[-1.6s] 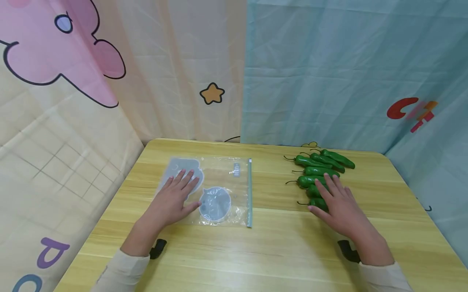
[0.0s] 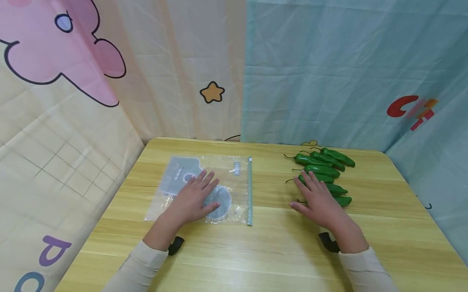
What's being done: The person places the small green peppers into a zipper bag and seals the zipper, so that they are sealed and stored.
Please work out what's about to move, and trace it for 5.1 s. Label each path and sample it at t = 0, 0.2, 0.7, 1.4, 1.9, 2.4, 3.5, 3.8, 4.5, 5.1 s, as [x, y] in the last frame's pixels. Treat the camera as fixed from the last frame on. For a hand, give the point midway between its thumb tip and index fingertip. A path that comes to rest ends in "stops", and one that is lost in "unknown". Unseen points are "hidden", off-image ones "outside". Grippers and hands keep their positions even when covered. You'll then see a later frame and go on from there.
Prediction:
left hand: [217, 193] [219, 194] [227, 195] [241, 198] [252, 202] [254, 199] [255, 200] [254, 202] [247, 202] [246, 203]

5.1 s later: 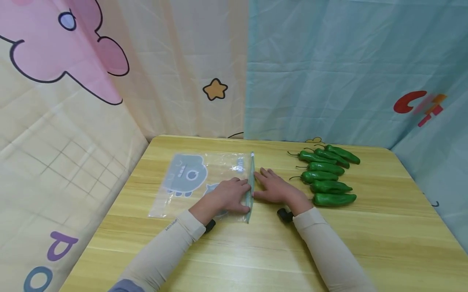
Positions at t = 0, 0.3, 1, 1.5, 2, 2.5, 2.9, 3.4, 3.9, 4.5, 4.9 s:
left hand: [249, 200] [249, 200] [249, 201] [249, 199] [248, 193] [246, 200] [246, 200] [241, 190] [234, 184] [226, 180] [226, 178]

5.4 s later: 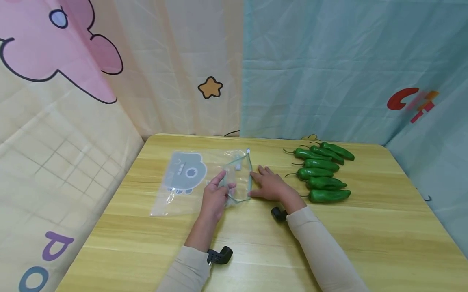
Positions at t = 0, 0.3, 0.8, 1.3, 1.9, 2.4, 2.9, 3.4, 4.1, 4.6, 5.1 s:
small green pepper: [328, 195] [328, 195] [328, 195] [328, 195] [328, 195] [328, 195] [329, 197] [329, 197] [323, 193] [316, 192] [307, 190]
right hand: [248, 183] [252, 182] [272, 181] [295, 183] [320, 188] [323, 194] [324, 199] [324, 198] [318, 195] [312, 194] [302, 192]

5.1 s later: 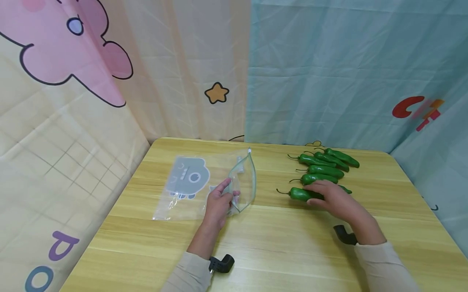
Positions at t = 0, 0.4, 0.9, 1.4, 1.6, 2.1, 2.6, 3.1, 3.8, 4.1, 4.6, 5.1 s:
small green pepper: [311, 195] [302, 194] [291, 192] [280, 191] [278, 191] [271, 190] [269, 194] [265, 198] [256, 201] [250, 202] stops
right hand: [306, 197] [297, 196] [285, 194] [274, 193] [271, 193] [264, 192] [262, 197] [259, 200] [249, 203] [246, 204] [245, 205] [251, 202]

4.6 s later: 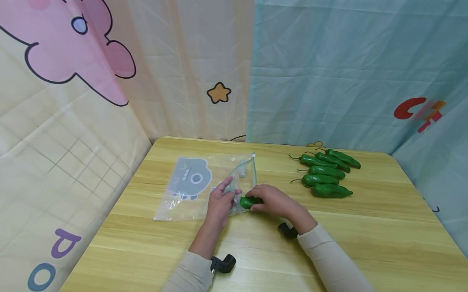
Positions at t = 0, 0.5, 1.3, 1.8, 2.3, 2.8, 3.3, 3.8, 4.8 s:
small green pepper: [251, 203] [251, 200] [249, 202] [247, 201] [246, 201] [245, 200] [244, 200] [242, 200] [240, 201]

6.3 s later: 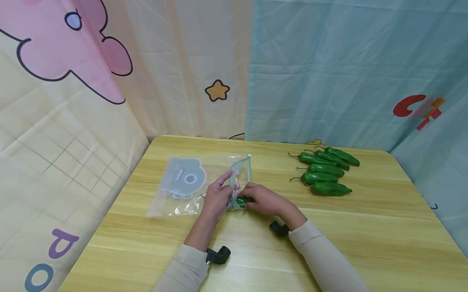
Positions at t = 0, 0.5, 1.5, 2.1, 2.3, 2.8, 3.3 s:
right hand: [239, 202] [239, 202] [241, 199] [239, 202] [239, 203] [241, 200] [275, 194]

